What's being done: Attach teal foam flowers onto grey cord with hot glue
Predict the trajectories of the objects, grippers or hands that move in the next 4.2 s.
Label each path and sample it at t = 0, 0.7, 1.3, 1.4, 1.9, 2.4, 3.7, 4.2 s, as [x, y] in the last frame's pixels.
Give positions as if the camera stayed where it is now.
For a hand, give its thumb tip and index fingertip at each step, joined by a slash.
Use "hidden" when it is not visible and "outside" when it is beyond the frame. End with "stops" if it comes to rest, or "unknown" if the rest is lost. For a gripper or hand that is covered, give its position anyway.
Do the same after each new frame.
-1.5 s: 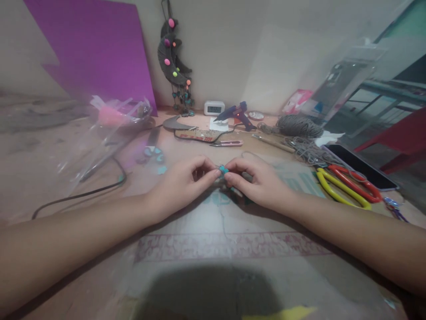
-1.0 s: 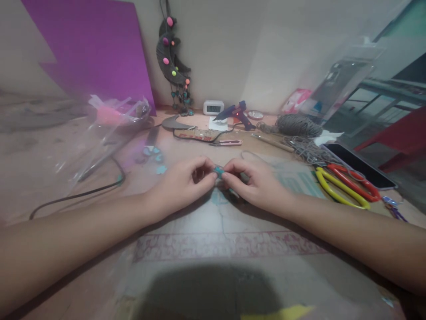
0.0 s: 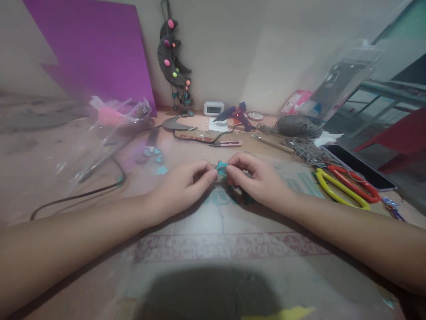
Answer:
teal foam flowers on grey cord: [222, 167] [221, 173] [224, 172] [222, 176] [223, 175] [221, 173] stops
blue hot glue gun: [234, 112] [234, 112] [234, 112] [234, 112] [234, 112] [234, 112] hidden [248, 105]
left hand: [217, 173]/[210, 186] [217, 178]/[211, 189] [222, 181]/[218, 187] [219, 172]/[215, 177] [219, 176]/[214, 184] [219, 174]/[215, 182] [215, 168]/[209, 180] [216, 167]/[210, 180]

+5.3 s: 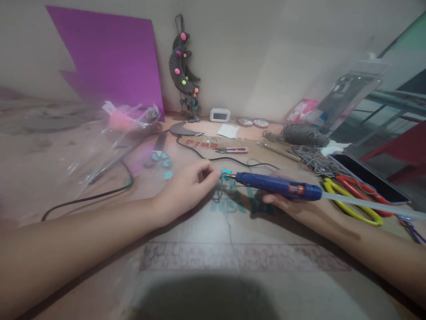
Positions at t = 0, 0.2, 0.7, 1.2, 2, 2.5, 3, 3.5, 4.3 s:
blue hot glue gun: [276, 185] [276, 185] [277, 184] [277, 184] [276, 186] [278, 184] [302, 153] [265, 133] [244, 121]
right hand: [257, 196]/[266, 197] [258, 193]/[269, 197] [256, 193]/[269, 196] [257, 195]/[270, 197] [258, 195]/[271, 198] [260, 193]/[275, 196] [284, 164]/[282, 160] unknown

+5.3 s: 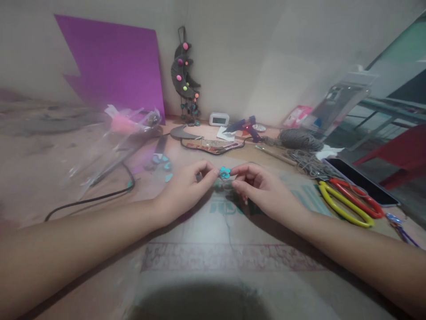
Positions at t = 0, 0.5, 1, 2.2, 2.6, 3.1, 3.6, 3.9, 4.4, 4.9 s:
teal foam flowers on grey cord: [225, 172] [228, 180] [227, 186] [228, 189] [227, 187] [227, 186] [229, 182] stops
left hand: [219, 171]/[213, 183] [222, 177]/[216, 189] [225, 188]/[220, 189] [224, 186]/[221, 193] [224, 184]/[221, 191] [226, 181]/[220, 193] [228, 185]/[223, 192] [227, 186]/[221, 193] [230, 191]/[224, 197] [230, 188]/[227, 194]
right hand: [231, 183]/[229, 176] [230, 183]/[233, 191] [230, 189]/[231, 196] [230, 189]/[230, 195] [230, 193]/[230, 194] [229, 188]/[232, 194] [232, 183]/[234, 190] [233, 182]/[235, 189] [236, 184]/[236, 185] [234, 181]/[236, 192]

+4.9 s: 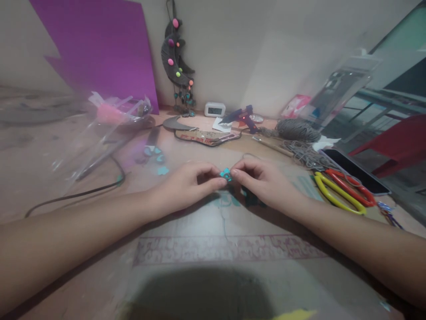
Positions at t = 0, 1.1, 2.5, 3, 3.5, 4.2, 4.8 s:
left hand: [226, 180]/[222, 187] [222, 176]/[217, 188] [221, 177]/[216, 190] [222, 179]/[217, 190] [223, 178]/[220, 189] [220, 183]/[218, 189] [219, 173]/[215, 184]
right hand: [229, 173]/[232, 183] [229, 175]/[234, 189] [229, 176]/[232, 178] [230, 176]/[230, 185] [229, 178]/[231, 185] [227, 181]/[231, 188] [236, 164]/[230, 163]

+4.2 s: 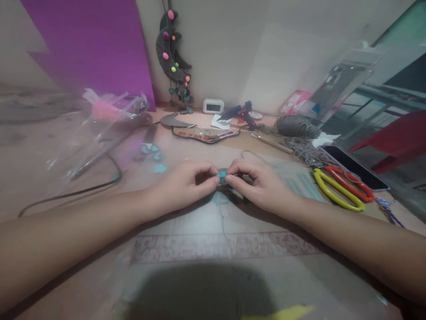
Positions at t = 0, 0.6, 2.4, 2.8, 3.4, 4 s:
teal foam flowers on grey cord: [222, 178] [223, 171] [221, 165] [222, 164] [220, 163] [219, 161]
blue hot glue gun: [238, 111] [238, 111] [238, 113] [242, 106] [292, 142] [274, 173]
left hand: [219, 180]/[216, 187] [217, 171]/[214, 182] [213, 165]/[212, 175] [214, 165]/[212, 176] [213, 164]/[209, 174] [212, 163]/[208, 174]
right hand: [226, 178]/[229, 186] [235, 161]/[229, 160] [244, 121]/[247, 116] [246, 112]/[248, 104] [273, 153]/[266, 158] [257, 181]/[264, 185]

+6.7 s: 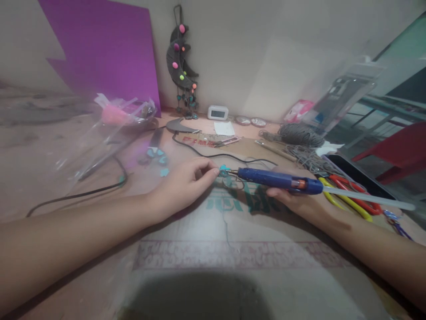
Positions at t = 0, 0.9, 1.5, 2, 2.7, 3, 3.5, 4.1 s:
teal foam flowers on grey cord: [224, 169] [223, 168] [224, 169] [222, 166] [224, 181] [225, 183] [224, 174] [223, 173]
blue hot glue gun: [278, 180] [263, 117] [244, 120] stops
left hand: [219, 171]/[213, 182] [218, 169]/[212, 180] [217, 169]/[215, 180] [217, 168]/[214, 179] [219, 179]/[217, 190] [221, 181]/[218, 192] [218, 172]/[214, 184] [219, 173]/[216, 184]
right hand: [258, 187]/[274, 192] [256, 127]/[257, 129] [249, 126]/[252, 124] [231, 173]/[230, 157] [230, 176]/[232, 181] [230, 178]/[234, 182] [242, 168]/[246, 172] [234, 177]/[228, 175]

